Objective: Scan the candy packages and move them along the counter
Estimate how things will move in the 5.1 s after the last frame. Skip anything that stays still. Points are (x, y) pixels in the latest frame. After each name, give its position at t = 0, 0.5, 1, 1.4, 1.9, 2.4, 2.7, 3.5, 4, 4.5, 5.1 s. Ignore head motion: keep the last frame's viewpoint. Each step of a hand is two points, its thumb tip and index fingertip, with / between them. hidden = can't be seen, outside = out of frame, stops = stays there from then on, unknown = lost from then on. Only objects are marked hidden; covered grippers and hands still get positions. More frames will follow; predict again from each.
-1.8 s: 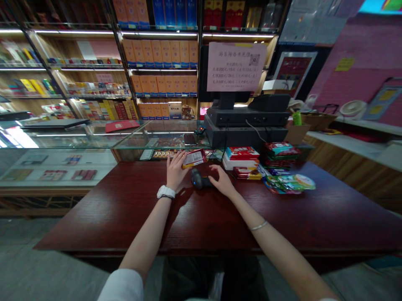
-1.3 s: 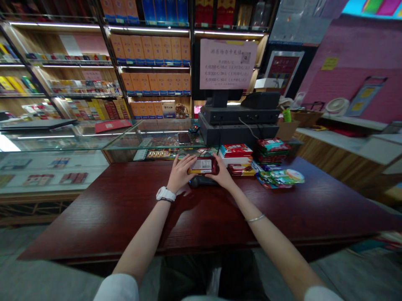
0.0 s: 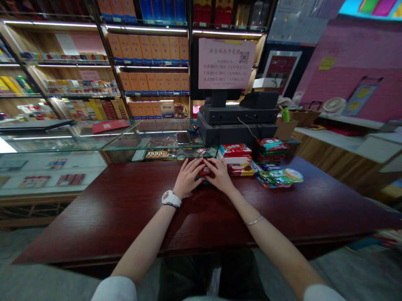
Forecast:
red and yellow candy package: (203, 170) (203, 166) (202, 165) (195, 162) (152, 179) (134, 194) (135, 196) (129, 184) (127, 173) (127, 168) (125, 168)
left hand: (203, 177)/(206, 165) (200, 175)/(202, 165) (196, 172)/(197, 162) (185, 172)/(187, 161) (141, 191)/(143, 179) (122, 207)/(131, 194) (122, 208)/(133, 196) (127, 200)/(126, 189) (124, 184)/(125, 175) (123, 177)/(122, 170) (124, 177)/(122, 170)
right hand: (208, 174)/(203, 161) (209, 171)/(210, 156) (211, 170)/(210, 156) (205, 169)/(201, 160) (163, 184)/(158, 176) (142, 196)/(139, 191) (142, 199)/(141, 193) (130, 201)/(134, 188) (129, 183)/(130, 175) (129, 179)/(130, 171) (128, 179)/(130, 171)

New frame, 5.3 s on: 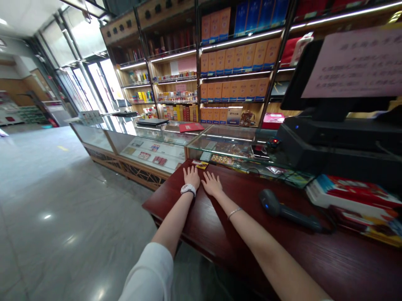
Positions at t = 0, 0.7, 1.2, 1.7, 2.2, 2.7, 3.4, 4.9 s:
red and yellow candy package: (364, 220) (364, 220) (364, 220) (364, 220) (364, 220) (360, 219) (376, 220) (288, 180)
left hand: (198, 174)/(197, 167) (237, 191)/(232, 177) (301, 213)/(298, 195) (359, 240)/(363, 225) (356, 236)/(352, 216) (352, 237)/(347, 216) (361, 228)/(366, 225) (272, 185)/(269, 169)
right hand: (202, 179)/(204, 173) (247, 197)/(245, 180) (310, 217)/(310, 196) (374, 244)/(375, 225) (379, 243)/(383, 226) (373, 243)/(382, 227) outside/(399, 233) (301, 192)/(311, 180)

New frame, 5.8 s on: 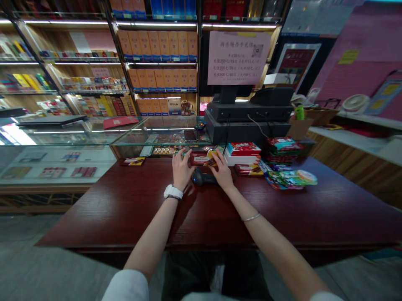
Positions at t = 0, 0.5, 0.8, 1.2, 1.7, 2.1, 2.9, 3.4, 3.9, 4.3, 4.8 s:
red and yellow candy package: (203, 158) (205, 161) (207, 161) (207, 159) (204, 162) (204, 161) (204, 162) (207, 161) (205, 162) (198, 157) (186, 157)
left hand: (194, 165)/(192, 150) (200, 167)/(199, 153) (200, 169)/(201, 155) (203, 169)/(200, 149) (199, 168)/(199, 150) (196, 166)/(196, 150) (199, 168)/(199, 154) (199, 168)/(204, 153) (199, 168)/(205, 155) (192, 164)/(195, 152) (183, 164)/(184, 152)
right hand: (212, 165)/(211, 153) (211, 168)/(201, 157) (208, 170)/(196, 161) (209, 168)/(200, 159) (205, 169)/(207, 166) (206, 168)/(211, 162) (211, 168)/(207, 158) (210, 167)/(207, 159) (208, 168)/(206, 158) (211, 165)/(211, 152) (205, 177)/(201, 163)

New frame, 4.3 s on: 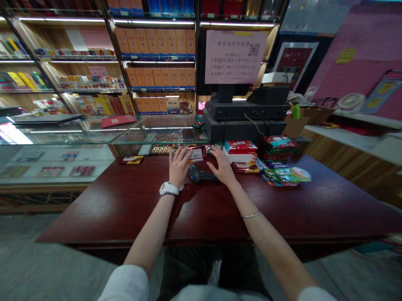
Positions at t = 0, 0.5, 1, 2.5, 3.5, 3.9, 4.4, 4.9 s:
red and yellow candy package: (195, 155) (184, 155) (184, 156) (184, 157) (184, 157) (185, 156) (186, 156) (194, 156)
black handheld barcode scanner: (203, 176) (203, 176) (202, 175) (205, 164) (206, 164) (205, 170) (205, 171) (207, 174)
left hand: (190, 162)/(193, 150) (181, 162)/(182, 150) (181, 163)/(182, 152) (182, 163)/(182, 154) (182, 162)/(181, 154) (182, 162)/(182, 153) (183, 162)/(183, 153) (190, 164)/(193, 153)
right hand: (208, 162)/(208, 150) (202, 175)/(199, 161) (201, 181)/(196, 168) (205, 169)/(202, 155) (205, 170)/(199, 158) (204, 175)/(197, 162) (205, 178)/(196, 165) (208, 167)/(211, 149)

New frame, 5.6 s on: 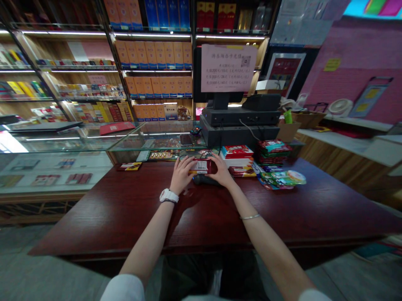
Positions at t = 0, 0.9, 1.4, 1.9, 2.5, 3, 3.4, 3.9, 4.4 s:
red and yellow candy package: (200, 166) (202, 165) (204, 166) (204, 167) (205, 164) (201, 163) (200, 163) (200, 163) (186, 161)
left hand: (194, 172)/(198, 162) (196, 171)/(200, 161) (202, 176)/(206, 168) (199, 175)/(202, 171) (198, 174)/(202, 170) (191, 170)/(194, 165) (190, 171)/(193, 160) (189, 170)/(191, 156) (174, 170)/(177, 160)
right hand: (205, 174)/(206, 157) (210, 170)/(206, 155) (206, 172)/(201, 158) (206, 174)/(200, 157) (213, 168)/(211, 155) (209, 168)/(209, 155) (208, 168)/(206, 157) (208, 168)/(206, 157) (193, 168)/(192, 158)

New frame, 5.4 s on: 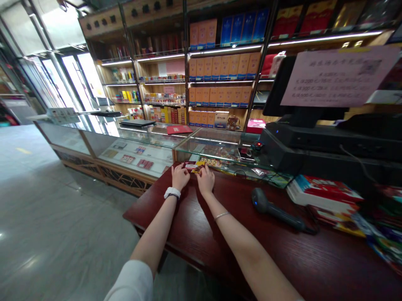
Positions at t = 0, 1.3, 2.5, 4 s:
left hand: (187, 173)/(189, 175) (184, 175)/(186, 168) (186, 174)/(185, 166) (180, 170)/(178, 164)
right hand: (198, 173)/(199, 173) (194, 177)/(193, 169) stops

